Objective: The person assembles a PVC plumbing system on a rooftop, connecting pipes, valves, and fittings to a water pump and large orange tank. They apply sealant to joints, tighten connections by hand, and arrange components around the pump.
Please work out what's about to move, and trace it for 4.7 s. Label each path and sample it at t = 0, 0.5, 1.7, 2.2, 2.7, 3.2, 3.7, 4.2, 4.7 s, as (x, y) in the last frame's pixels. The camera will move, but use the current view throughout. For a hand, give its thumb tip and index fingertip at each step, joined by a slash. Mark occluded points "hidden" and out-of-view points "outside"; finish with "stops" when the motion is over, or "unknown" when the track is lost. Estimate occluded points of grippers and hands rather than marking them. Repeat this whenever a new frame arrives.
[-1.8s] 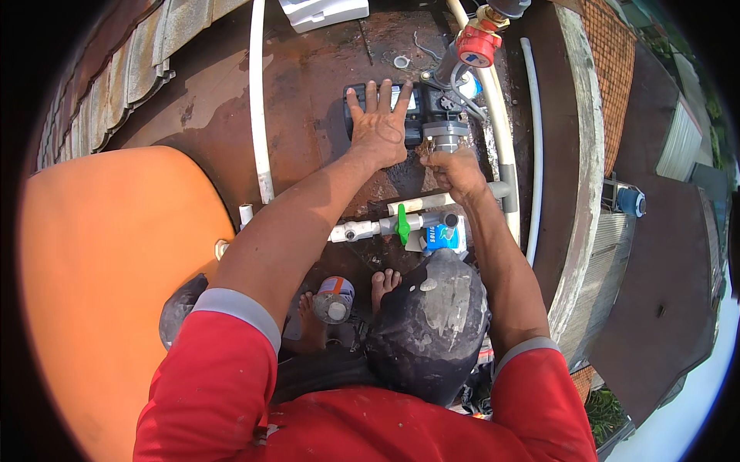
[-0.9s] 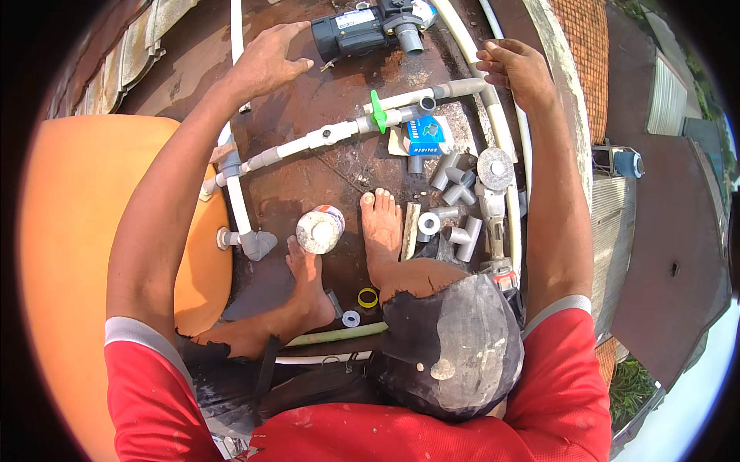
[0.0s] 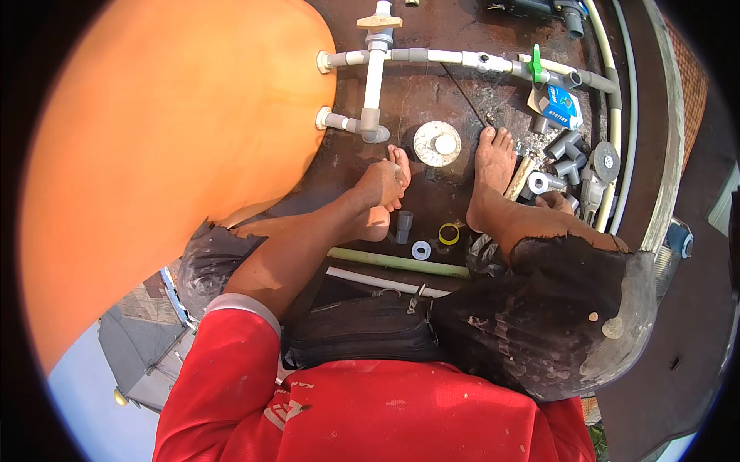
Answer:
black water pump: (538, 7) (538, 7) (538, 7) outside outside outside outside outside (532, 1)
gray PVC socket fitting: (402, 226) (414, 224) (564, 46) (561, 47) (571, 48) (573, 30) (575, 24) (566, 34) (568, 44)
left hand: (404, 180)/(401, 190) (413, 230)/(409, 202) (572, 30)/(558, 35) (566, 30)/(560, 33) (577, 31)/(572, 33) (573, 25)/(568, 33) (506, 7)/outside (500, 10)/outside (501, 13)/outside
right hand: (538, 199)/(541, 198) (533, 194)/(533, 197) (594, 60)/(580, 61) (554, 9)/(545, 19) (566, 8)/(554, 12) (562, 31)/(579, 40) (562, 17)/(579, 33) (571, 24)/(561, 35) (566, 24)/(556, 31)

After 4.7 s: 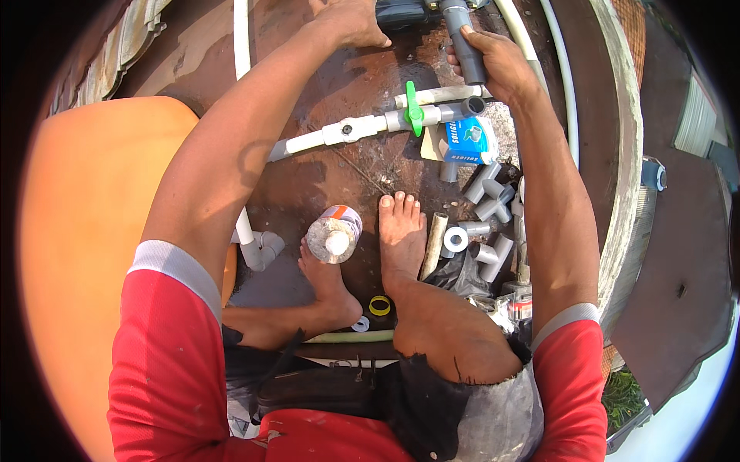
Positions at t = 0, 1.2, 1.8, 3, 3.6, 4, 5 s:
gray PVC socket fitting: (468, 55) (450, 68) (251, 298) (256, 288) (281, 274) stops
left hand: (376, 41)/outside (455, 66)/(459, 58) (280, 300)/(282, 265) (271, 277)/(272, 259) (300, 269)/(303, 252) stops
right hand: (460, 27)/(452, 39) (464, 250)/(461, 260) (497, 326)/(492, 307) (567, 398)/(603, 376) (458, 362)/(471, 345) (454, 356)/(466, 338) (455, 358)/(468, 344)

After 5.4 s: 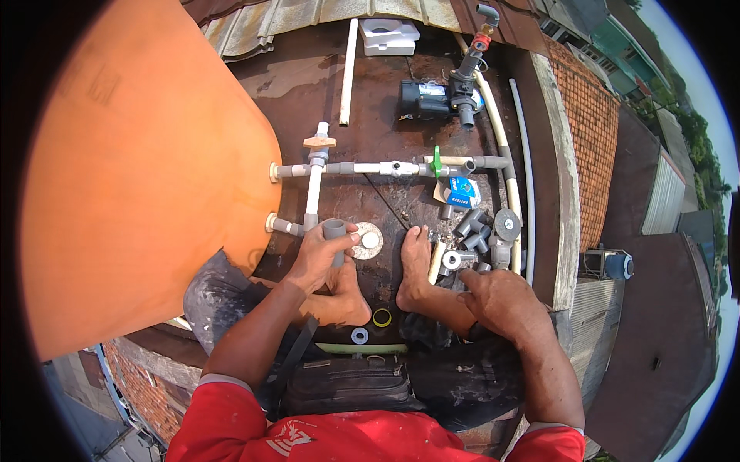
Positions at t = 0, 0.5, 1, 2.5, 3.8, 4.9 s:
black water pump: (439, 100) (439, 100) (439, 100) (433, 79) (435, 81) (440, 83)
gray PVC socket fitting: (334, 239) (334, 240) (331, 228) (392, 83) (397, 96) (352, 183)
left hand: (356, 236)/(354, 230) (355, 236)/(355, 229) (352, 226)/(352, 219) (404, 76)/(399, 66) (410, 95)/(405, 89) (372, 171)/(372, 174)
right hand: (464, 296)/(471, 286) (465, 297)/(473, 287) (486, 260)/(483, 241) (443, 83)/(450, 86) (446, 98)/(466, 96) (471, 235)/(473, 238)

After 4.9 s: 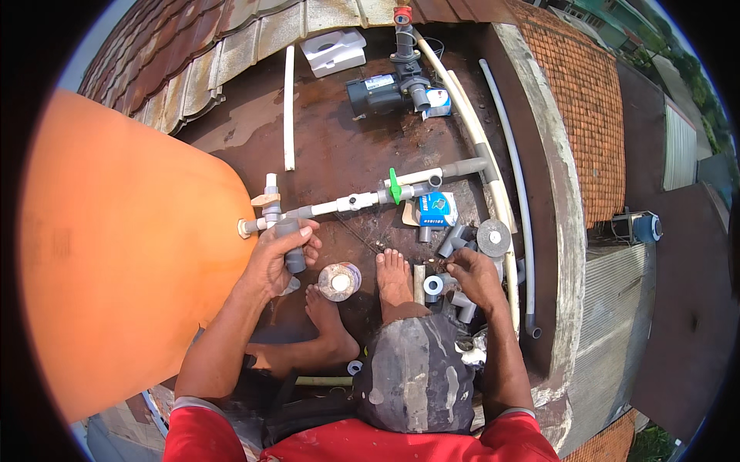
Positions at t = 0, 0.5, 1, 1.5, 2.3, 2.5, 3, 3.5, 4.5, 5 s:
gray PVC socket fitting: (291, 245) (397, 258) (438, 260) (443, 264) (445, 270) (447, 266) (450, 264) (450, 266) (492, 311) (483, 313)
left hand: (306, 229)/(313, 228) (409, 252)/(412, 255) (370, 172)/(364, 182) (391, 187)/(382, 194) (376, 185)/(368, 186) (385, 288)/(398, 277) (400, 340)/(415, 310) (396, 326)/(402, 310) (296, 357)/(291, 353) (262, 352)/(255, 350)
right hand: (447, 262)/(452, 263) (401, 275)/(402, 249) (439, 263)/(436, 248) (442, 268)/(444, 253) (442, 270)/(447, 253) (445, 268)/(450, 249) (445, 267)/(453, 249) (446, 269)/(453, 252) (492, 308)/(499, 295) (478, 315)/(493, 297)

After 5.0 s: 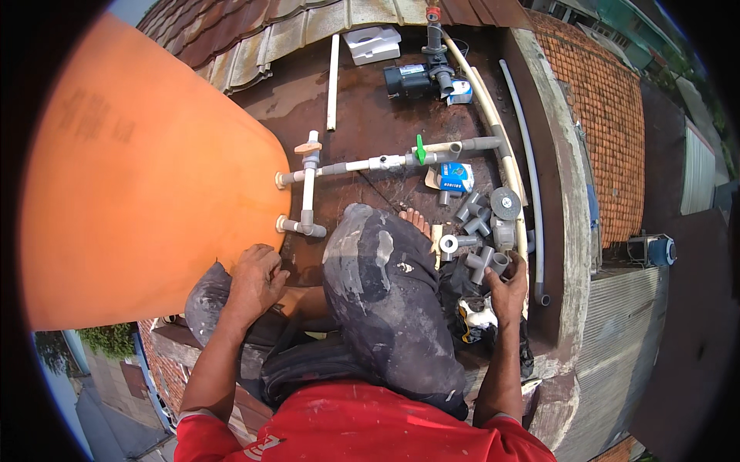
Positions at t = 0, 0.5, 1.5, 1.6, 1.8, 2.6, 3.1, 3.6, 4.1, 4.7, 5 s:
gray PVC socket fitting: (496, 268) (500, 185) (398, 217) (399, 218) (401, 230) (415, 225) (420, 208) (403, 214) (363, 191) (357, 197) (365, 206)
left hand: (284, 274)/(278, 271) (322, 190)/(328, 165) (396, 191)/(411, 216) (398, 191)/(411, 217) (400, 200)/(415, 228) (406, 192)/(414, 203) (420, 223)/(417, 204) (419, 226)/(412, 226) (379, 202)/(373, 196) (374, 211)/(366, 204) (384, 220)/(376, 215)
right hand: (491, 267)/(506, 253) (492, 185)/(523, 167) (430, 225)/(436, 231) (422, 230)/(428, 233) (416, 236)/(422, 235) (416, 227)/(417, 214) (424, 210)/(431, 202) (472, 199)/(470, 211) (505, 239)/(508, 243) (432, 267)/(437, 276) (434, 258)/(443, 260)

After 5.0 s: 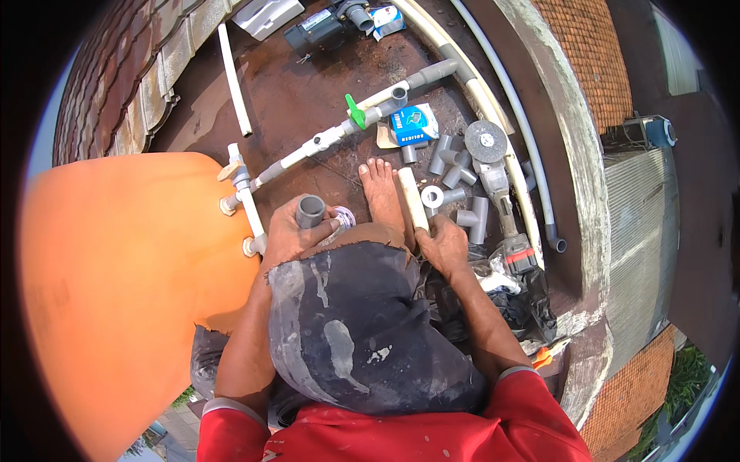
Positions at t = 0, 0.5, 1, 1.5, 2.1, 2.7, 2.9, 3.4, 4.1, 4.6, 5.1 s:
gray PVC socket fitting: (310, 213) (342, 177) (292, 239) (222, 338) (205, 353) (214, 390) (229, 408) (235, 405) (237, 407) (237, 406) (208, 394)
short stained cream pipe: (413, 201) (370, 108) (289, 160) (198, 278) (179, 284) (181, 363) (195, 370) (193, 358) (192, 366) (201, 368) (185, 379)
left hand: (338, 221)/(327, 216) (355, 170)/(344, 163) (291, 236)/(278, 211) (210, 335)/(201, 326) (208, 359)/(191, 348) (206, 388)/(197, 380) (216, 399)/(208, 396) (222, 398)/(216, 399) (224, 400)/(218, 398) (224, 398)/(216, 396) (217, 398)/(203, 394)
right hand: (419, 227)/(431, 224) (335, 133)/(334, 125) outside (235, 219)/(238, 208) (190, 183)/(182, 167) (168, 337)/(177, 318) (170, 330)/(186, 314) (165, 292)/(184, 286) (161, 310)/(171, 289) (223, 320)/(216, 310) (194, 357)/(162, 359)

